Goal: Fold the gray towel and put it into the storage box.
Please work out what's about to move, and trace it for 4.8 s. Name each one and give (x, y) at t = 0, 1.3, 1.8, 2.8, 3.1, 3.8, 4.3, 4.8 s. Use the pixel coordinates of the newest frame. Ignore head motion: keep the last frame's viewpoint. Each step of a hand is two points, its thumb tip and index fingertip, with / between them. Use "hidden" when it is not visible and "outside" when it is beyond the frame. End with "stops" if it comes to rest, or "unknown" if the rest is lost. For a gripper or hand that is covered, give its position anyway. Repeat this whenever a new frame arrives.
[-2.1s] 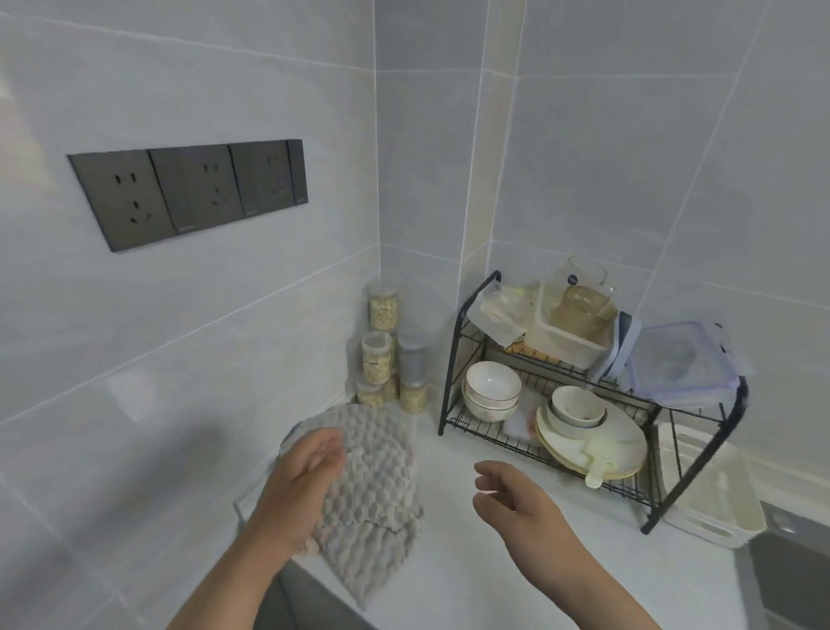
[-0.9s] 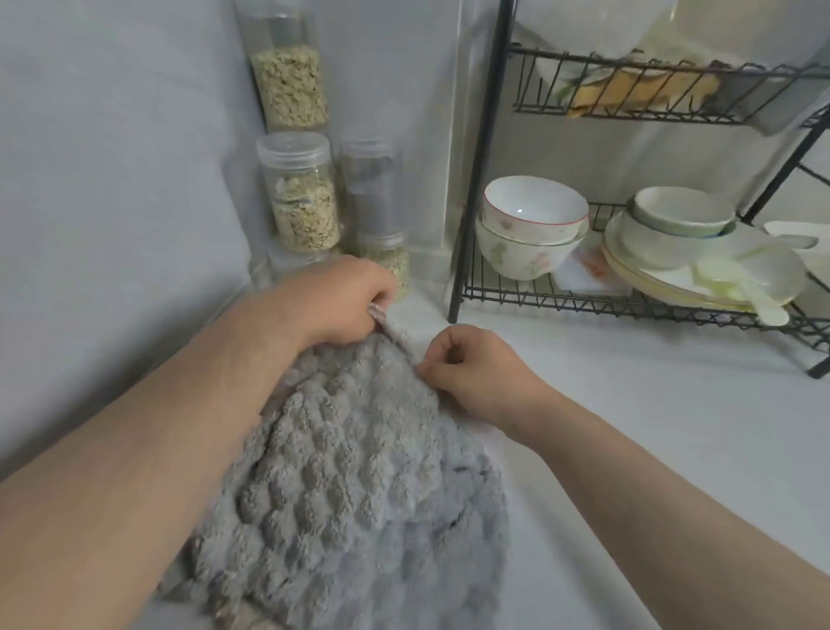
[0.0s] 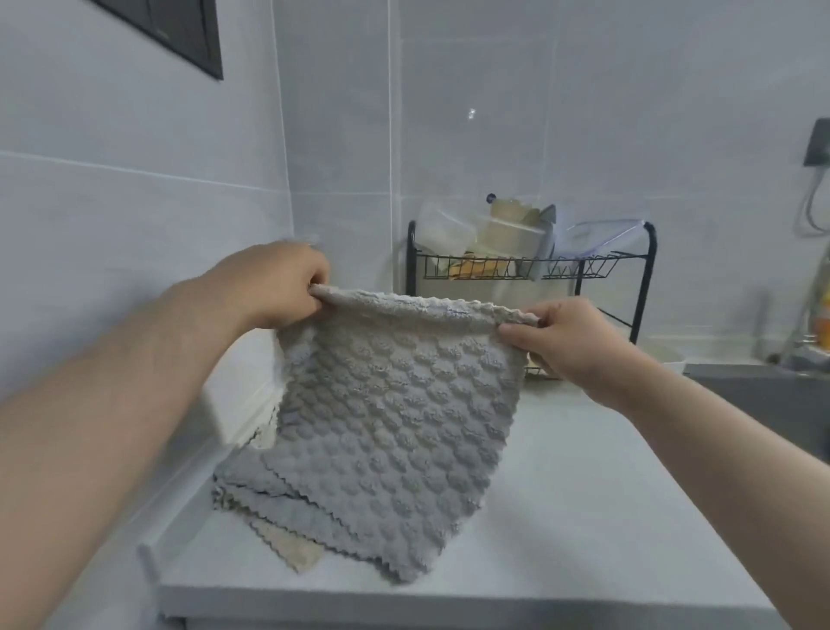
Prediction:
gray textured towel: (402, 409) (573, 489) (565, 484) (550, 498) (544, 501) (560, 473) (589, 507) (584, 516)
left hand: (307, 294)/(307, 299) (495, 536)/(482, 530) (559, 547)/(520, 461) (490, 412)/(480, 411) (471, 407)/(470, 415) (469, 409)/(480, 408) (478, 470)/(496, 473) (482, 531)/(496, 535)
right hand: (497, 333)/(503, 348) (739, 555)/(712, 560) (628, 517)/(626, 468) (595, 411)/(592, 413) (607, 416)/(600, 416) (654, 418)/(644, 419) (721, 485)/(705, 481) (735, 552)/(723, 549)

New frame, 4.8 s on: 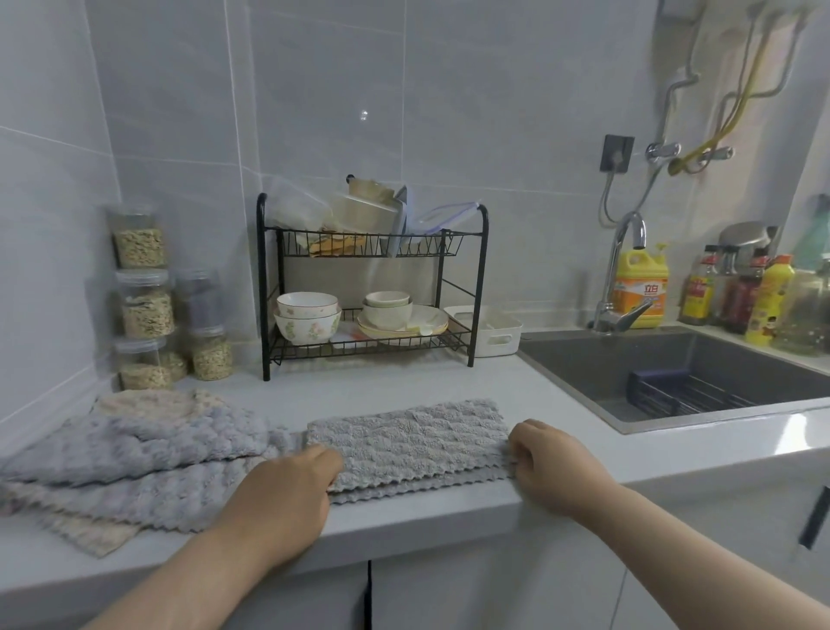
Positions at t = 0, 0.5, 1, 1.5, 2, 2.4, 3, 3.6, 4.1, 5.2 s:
gray textured towel: (409, 448) (408, 454) (388, 455) (416, 453) (444, 454) (470, 439) (451, 447) (434, 435) (392, 451) (389, 408)
left hand: (316, 479)/(329, 479) (311, 509)/(317, 500) (389, 454)/(372, 412) (390, 473)/(366, 416) (425, 448)/(416, 412) (467, 469)/(439, 414) (305, 414)/(304, 423) (296, 420)/(293, 428) (295, 418)/(292, 430) (374, 413)/(371, 395)
right hand: (529, 460)/(521, 460) (523, 470)/(530, 467) (407, 434)/(402, 416) (488, 408)/(497, 420) (501, 412)/(499, 409) (519, 394)/(518, 392) (478, 364)/(481, 356) (373, 428)/(372, 441) (410, 400)/(403, 402) (407, 413)/(414, 407)

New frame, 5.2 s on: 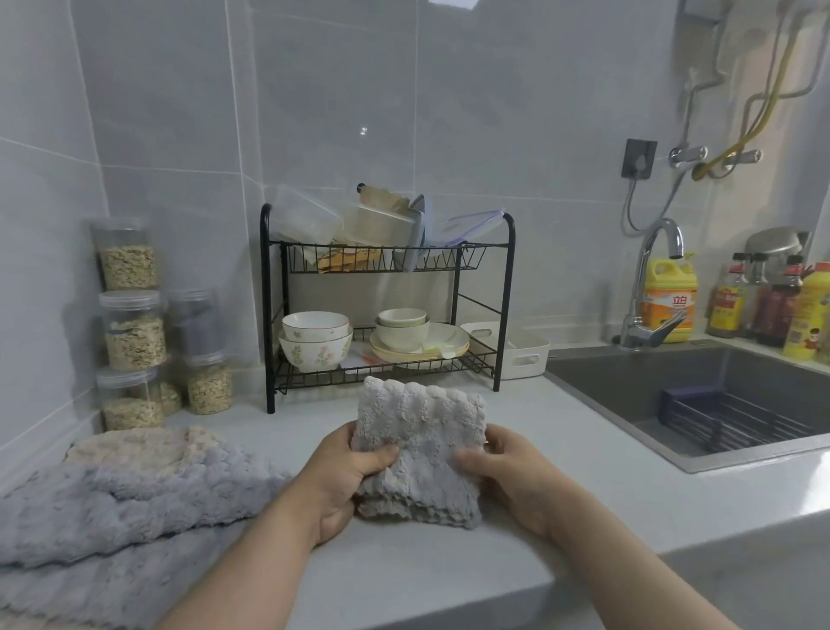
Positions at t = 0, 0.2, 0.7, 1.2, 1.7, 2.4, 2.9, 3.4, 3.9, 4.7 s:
gray textured towel: (419, 451) (428, 455) (426, 466) (426, 455) (426, 465) (426, 449) (425, 458) (422, 459) (502, 385) outside
left hand: (401, 458)/(395, 434) (394, 448)/(397, 440) (380, 469)/(395, 439) (394, 465)/(383, 422) (399, 481)/(392, 432) (391, 449)/(373, 418) (385, 454)/(378, 432) (394, 459)/(383, 430) (463, 373)/(462, 370) outside
right hand: (443, 460)/(446, 447) (458, 468)/(456, 436) (471, 473)/(452, 450) (477, 428)/(463, 417) (458, 487)/(457, 450) (464, 449)/(466, 419) (459, 468)/(457, 433) (463, 468)/(456, 431) (554, 371)/(548, 347) outside

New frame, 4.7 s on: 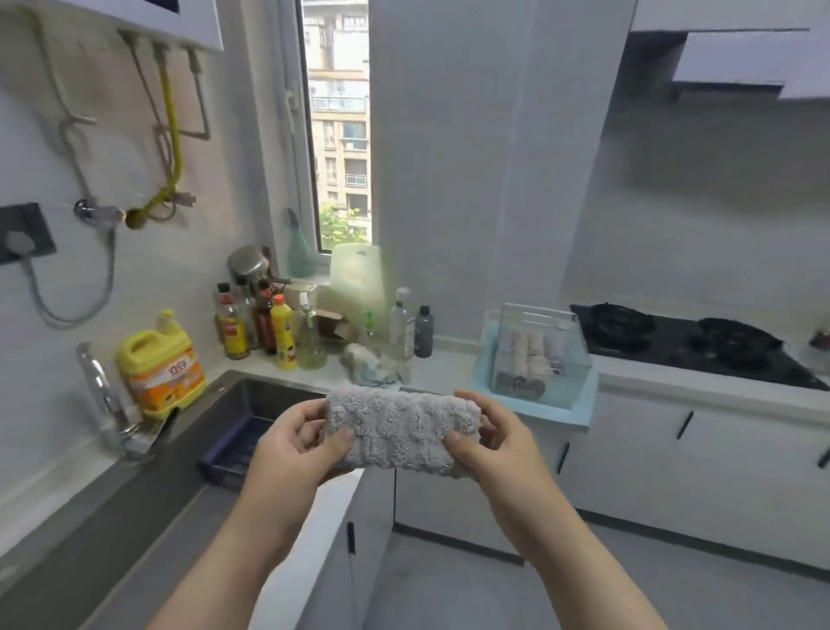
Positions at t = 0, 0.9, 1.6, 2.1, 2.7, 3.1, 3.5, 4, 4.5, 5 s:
gray textured towel: (402, 431) (533, 320) (549, 296) (562, 306) (563, 369) (559, 374) (556, 400) (554, 401) (556, 374) (580, 312)
left hand: (349, 434)/(345, 406) (508, 310)/(506, 299) (533, 280)/(537, 274) (551, 280)/(551, 282) (513, 326)/(511, 330) (509, 331)/(509, 335) (508, 330)/(508, 337) (507, 330)/(508, 337) (515, 320)/(516, 324) (516, 270)/(521, 267)
right hand: (447, 441)/(445, 400) (555, 324)/(564, 306) (571, 294)/(570, 292) (569, 301)/(565, 280) (557, 366)/(554, 358) (546, 368)/(545, 356) (549, 366)/(547, 368) (552, 366)/(556, 368) (542, 343)/(545, 349) (564, 270)/(557, 260)

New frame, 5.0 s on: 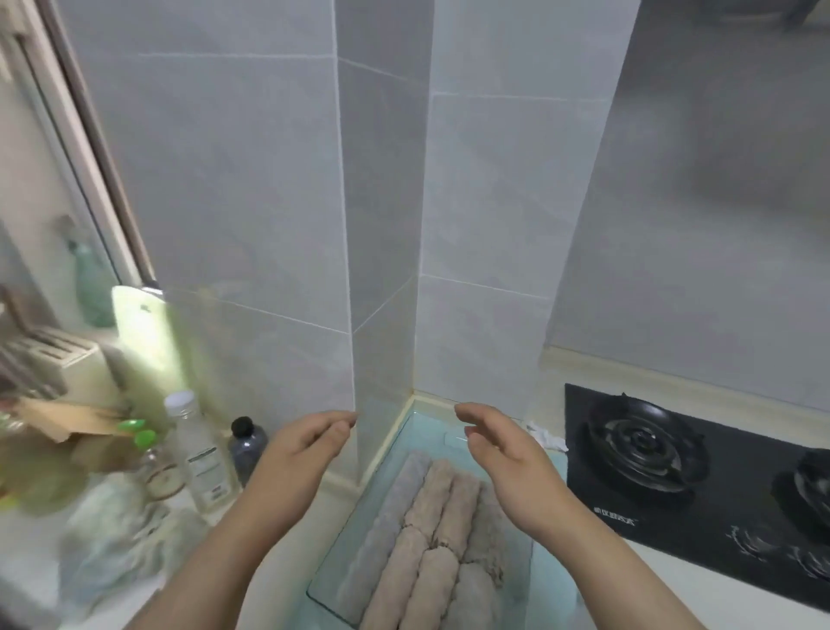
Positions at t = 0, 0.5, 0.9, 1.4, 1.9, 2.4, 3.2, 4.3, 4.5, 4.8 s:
left hand: (343, 422)/(358, 414) outside unknown
right hand: (471, 430)/(453, 405) outside/(124, 622) unknown

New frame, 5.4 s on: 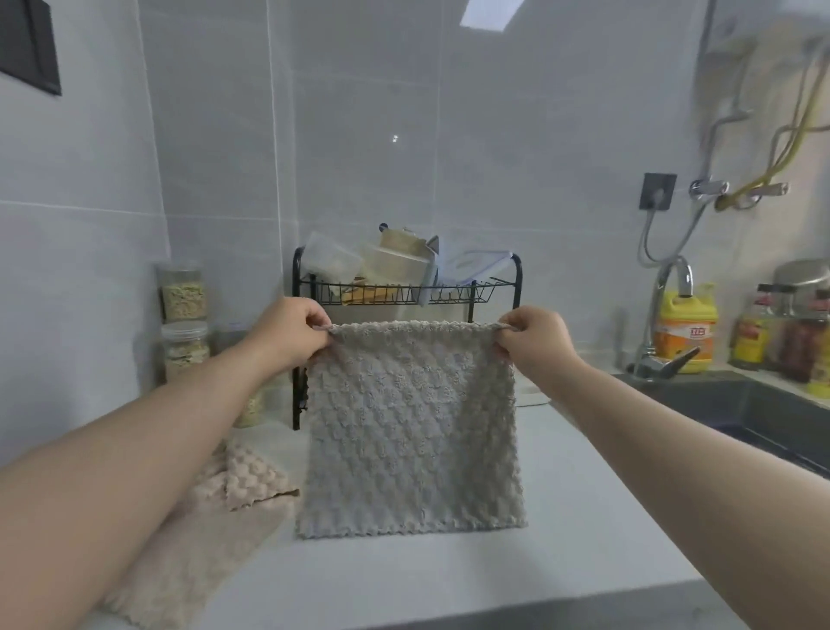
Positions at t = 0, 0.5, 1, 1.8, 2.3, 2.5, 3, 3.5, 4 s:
gray textured towel: (411, 431) (430, 405) (429, 510) (422, 503) (425, 511) (423, 510) (435, 505) (436, 531) (434, 543)
left hand: (325, 334)/(331, 337) (339, 395)/(351, 392) (357, 524)/(344, 541) (362, 462)/(360, 439) (355, 440)/(342, 445) (354, 444)/(348, 434) (333, 453)/(339, 447) (318, 556)/(325, 552) (340, 560)/(335, 566)
right hand: (504, 337)/(496, 340) (526, 390)/(528, 389) (539, 528)/(534, 535) (480, 466)/(484, 448) (481, 428)/(473, 424) (477, 426)/(484, 427) (509, 439)/(513, 445) (550, 534)/(549, 535) (551, 555)/(545, 556)

